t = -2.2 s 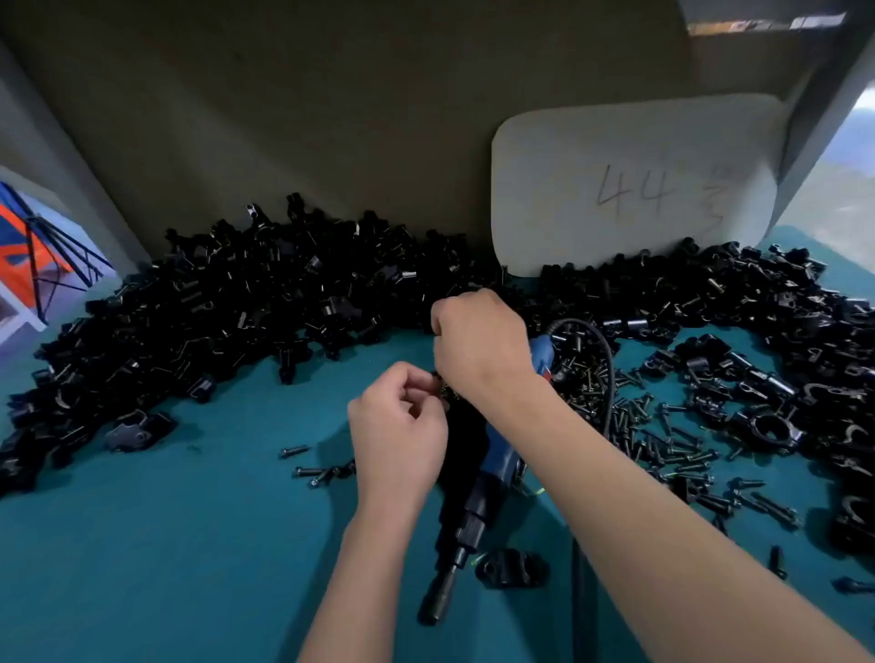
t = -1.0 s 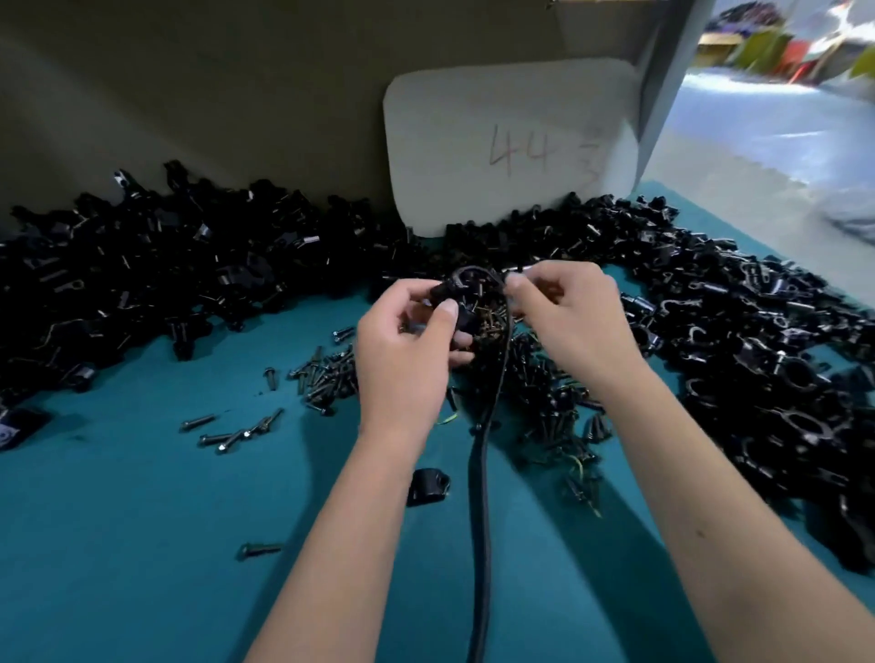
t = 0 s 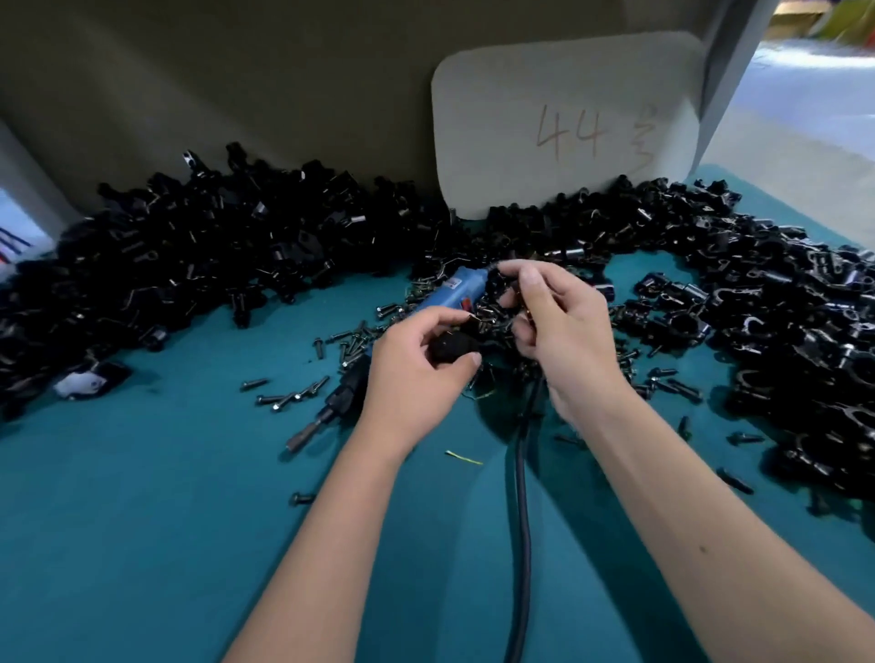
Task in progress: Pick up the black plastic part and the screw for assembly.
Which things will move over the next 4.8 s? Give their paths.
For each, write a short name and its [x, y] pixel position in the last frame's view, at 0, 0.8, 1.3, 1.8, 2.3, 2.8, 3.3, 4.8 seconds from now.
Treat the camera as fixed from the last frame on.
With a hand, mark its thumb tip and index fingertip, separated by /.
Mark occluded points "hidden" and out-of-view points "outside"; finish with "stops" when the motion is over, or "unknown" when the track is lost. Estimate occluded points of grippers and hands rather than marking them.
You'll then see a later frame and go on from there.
black plastic clamp assembly: [454, 344] [465, 350] [468, 314] [448, 319] [442, 321] [425, 298] [424, 301] [453, 332]
left hand: [476, 356]/[475, 321] [446, 330]/[455, 318] [462, 326]/[458, 306] [451, 325]/[450, 296] [450, 323]/[451, 308] [426, 293]/[417, 287] [429, 294]/[421, 291] [466, 337]/[462, 319]
right hand: [526, 273]/[496, 272] [508, 327]/[495, 279] [501, 316]/[486, 285] [461, 325]/[462, 292] [464, 329]/[460, 294] [461, 356]/[477, 360] [475, 353]/[465, 350] [467, 315]/[478, 319]

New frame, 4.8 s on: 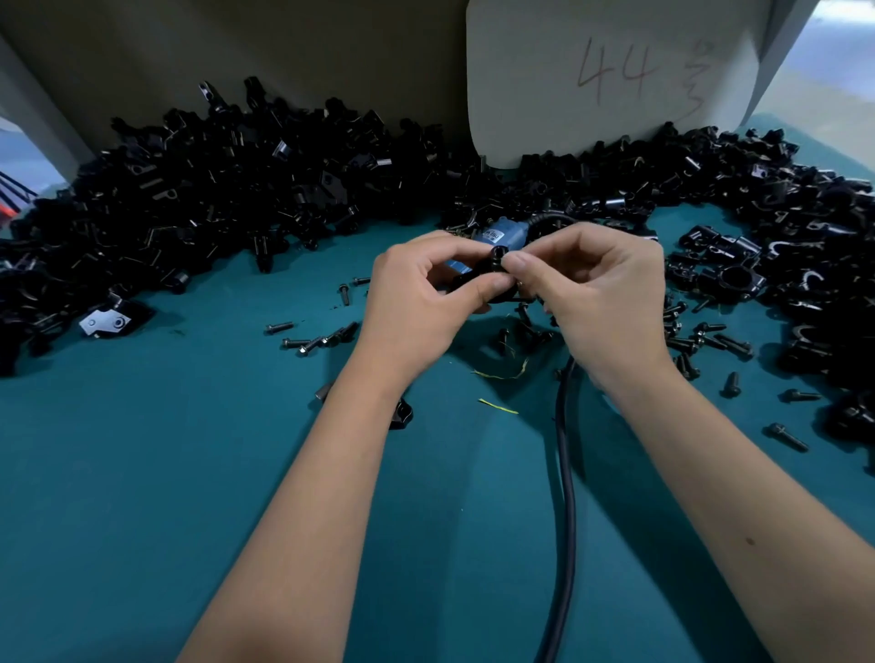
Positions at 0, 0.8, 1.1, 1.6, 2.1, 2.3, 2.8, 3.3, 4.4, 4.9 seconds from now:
black plastic clamp assembly: [492, 273] [462, 240] [495, 253] [511, 252] [514, 253] [514, 256] [512, 262] [501, 274] [500, 282] [498, 286]
dark metal screw: [499, 257] [461, 217] [483, 238] hidden hidden hidden hidden hidden hidden hidden
left hand: [505, 279]/[501, 260] [480, 261]/[465, 246] [514, 285]/[495, 264] [530, 270]/[517, 254] [526, 269]/[517, 258] [530, 277]/[517, 263] [529, 282]/[510, 267] [503, 283]/[493, 279] [506, 291]/[493, 284] [505, 300]/[488, 287]
right hand: [509, 253]/[521, 259] [519, 247]/[519, 252] [540, 227]/[540, 228] [543, 229]/[545, 249] [559, 223]/[527, 237] [546, 230]/[540, 255] [534, 238]/[548, 268] [516, 252]/[511, 245] [520, 254]/[530, 291] [516, 261]/[523, 302]

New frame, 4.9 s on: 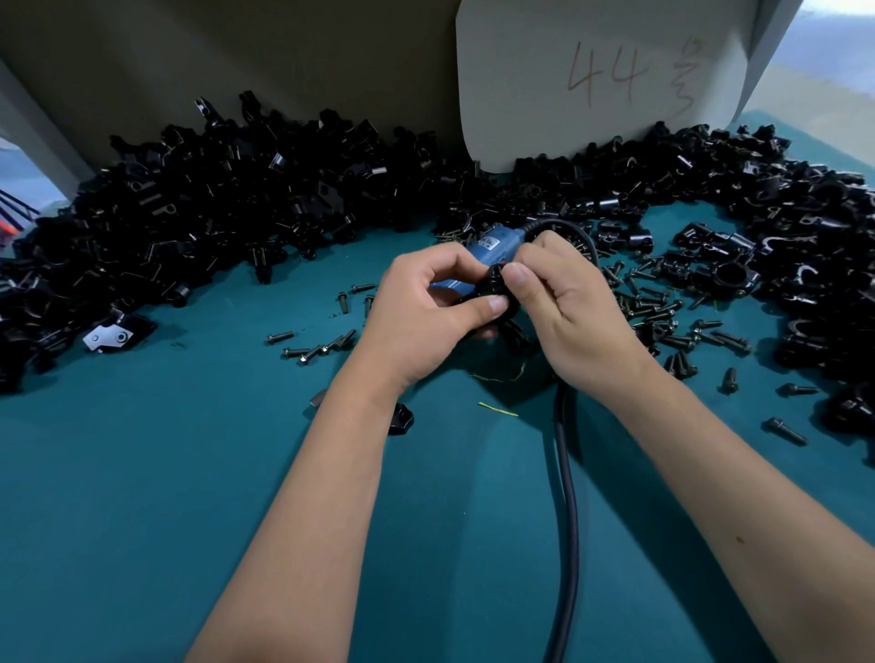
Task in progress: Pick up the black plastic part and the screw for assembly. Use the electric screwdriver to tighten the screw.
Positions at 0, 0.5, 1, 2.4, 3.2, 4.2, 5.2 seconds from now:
blue electric screwdriver: [443, 290] [443, 290] [443, 290] [509, 207] [550, 235] [550, 232] [535, 218]
black plastic clamp assembly: [494, 290] [485, 286] [482, 290] [351, 291] [388, 347] [392, 338] [387, 338]
left hand: [501, 304]/[484, 292] [488, 301]/[471, 289] [487, 303]/[470, 291] [349, 261]/[344, 289] [402, 319]/[388, 335] stops
right hand: [510, 265]/[520, 305] [502, 266]/[510, 297] [500, 262]/[512, 298] [516, 161]/[530, 186] [560, 172]/[564, 199] [561, 181]/[571, 205] [542, 171]/[557, 194]

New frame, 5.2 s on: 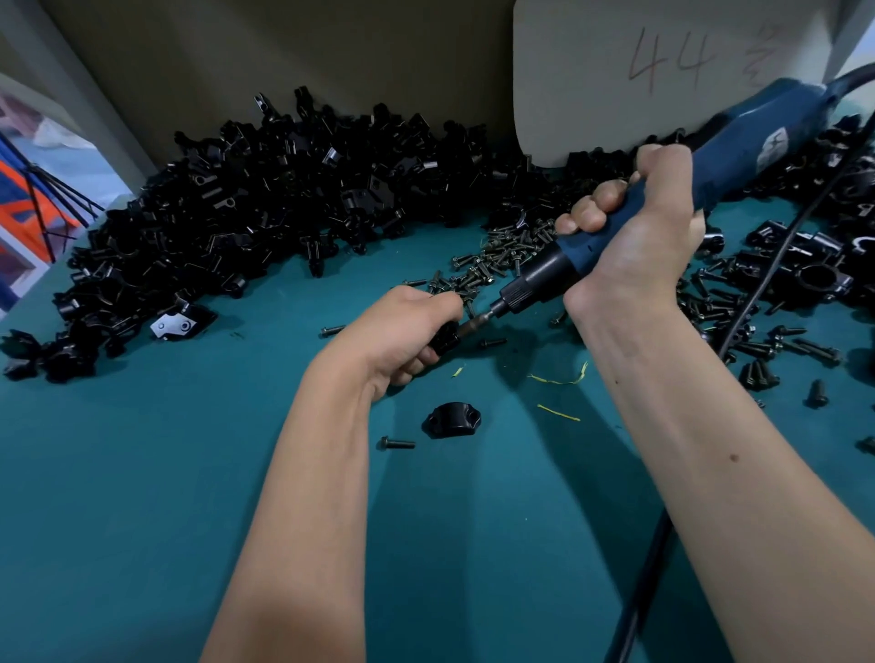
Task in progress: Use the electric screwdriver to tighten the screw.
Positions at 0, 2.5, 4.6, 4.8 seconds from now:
blue electric screwdriver: [636, 212] hidden [679, 216] [698, 213]
black plastic clamp assembly: [443, 335] [462, 301] [472, 298] [403, 276]
left hand: [458, 314]/[443, 329] [476, 309]/[458, 322] [494, 312]/[460, 329] [447, 275]/[414, 295]

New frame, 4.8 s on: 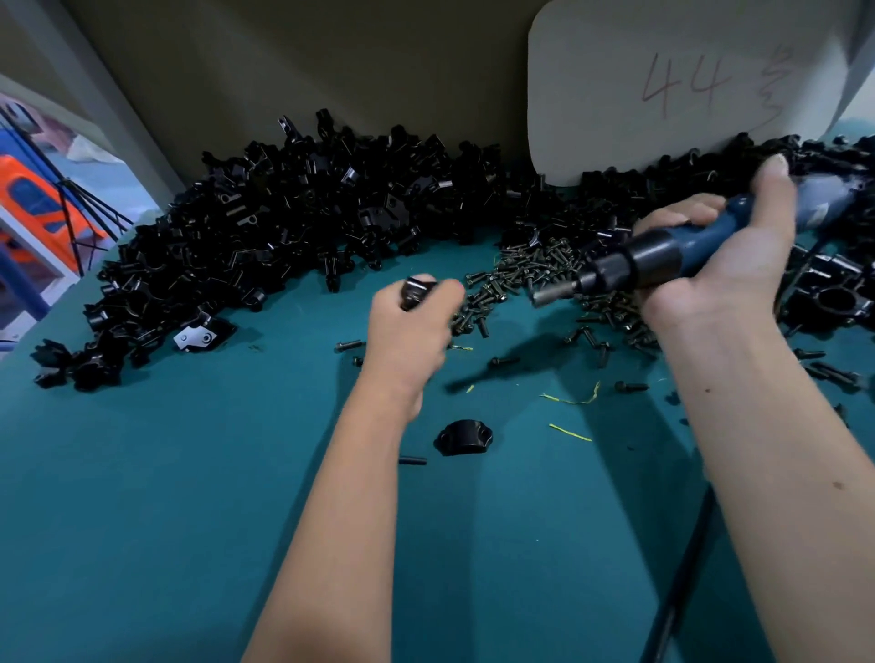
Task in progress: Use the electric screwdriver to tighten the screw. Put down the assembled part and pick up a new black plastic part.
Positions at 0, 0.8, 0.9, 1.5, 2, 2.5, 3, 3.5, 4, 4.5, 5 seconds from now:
blue electric screwdriver: [711, 235] [538, 315] [541, 316] [553, 341] stops
black plastic clamp assembly: [417, 294] [441, 304] [452, 299] [574, 281] hidden hidden hidden hidden hidden hidden hidden
black plastic clamp body: hidden hidden hidden hidden hidden hidden hidden hidden hidden [424, 280] [456, 304]
curved black clamp cap: hidden hidden hidden hidden hidden hidden hidden [504, 236] [459, 272] [517, 257] [528, 233]
left hand: [460, 293]/[428, 313] [415, 269]/[434, 287] [423, 257]/[441, 292] [561, 238]/[566, 285] outside [705, 290]/[740, 287] [696, 271]/[730, 268] [404, 253]/[412, 234] [385, 268]/[377, 253] [407, 239]/[431, 266] [444, 293]/[490, 287]
right hand: [759, 150]/[718, 198] [519, 275]/[576, 267] [532, 253]/[581, 247] [579, 271]/[588, 276] outside [731, 244]/[696, 203] [703, 210]/[701, 193] [481, 242]/[486, 253] [436, 281]/[438, 264] [507, 234]/[489, 215] [538, 204]/[507, 227]

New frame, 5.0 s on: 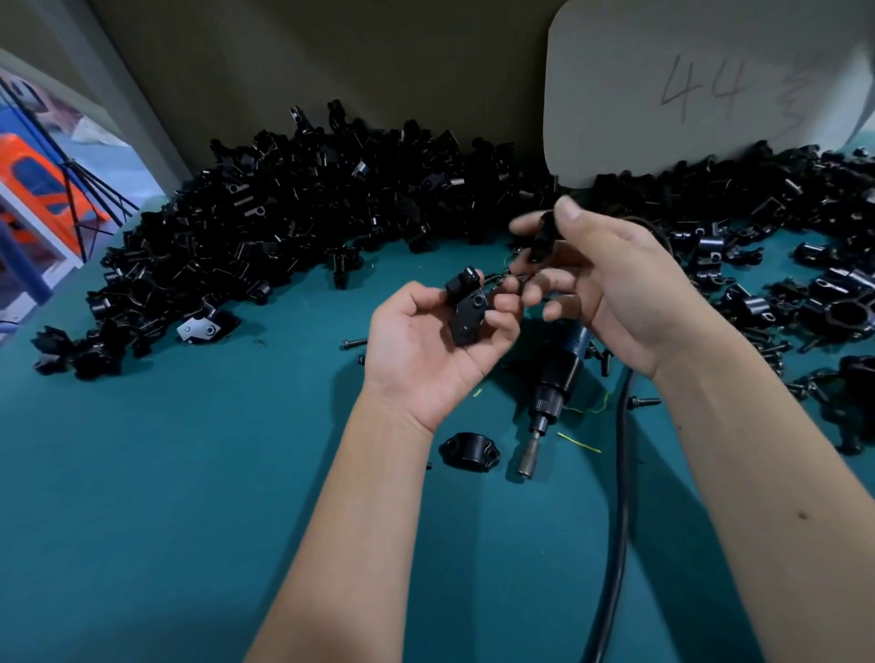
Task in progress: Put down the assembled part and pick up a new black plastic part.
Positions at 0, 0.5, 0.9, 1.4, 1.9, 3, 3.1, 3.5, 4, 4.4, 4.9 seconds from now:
black plastic clamp body: [468, 306] [491, 284] [491, 268] [492, 283] [396, 258] [413, 291] [432, 296] [450, 297] [406, 274] [391, 281] [438, 313]
curved black clamp cap: [544, 236] [519, 250] [505, 249] [507, 266] [417, 245] [436, 280] [455, 286] [471, 289] [427, 266] [409, 272] [458, 305]
dark metal screw: hidden hidden hidden hidden hidden [492, 239] [491, 239] [473, 267] [411, 239] [384, 249] [430, 293]
left hand: [455, 295]/[504, 291] [503, 300]/[494, 259] [504, 283]/[491, 256] [494, 280]/[494, 262] [402, 244]/[399, 241] [423, 277]/[418, 273] [444, 286]/[438, 280] [462, 295]/[460, 288] [411, 258]/[408, 254] [393, 267]/[392, 271] [464, 310]/[448, 293]
right hand: [557, 207]/[522, 229] [535, 250]/[529, 257] [521, 253]/[507, 237] [507, 276]/[502, 250] [445, 260]/[457, 239] [499, 222]/[503, 206] [503, 225]/[508, 209] [484, 253]/[487, 236] [450, 272]/[465, 285] [459, 343]/[456, 342] [487, 257]/[485, 249]

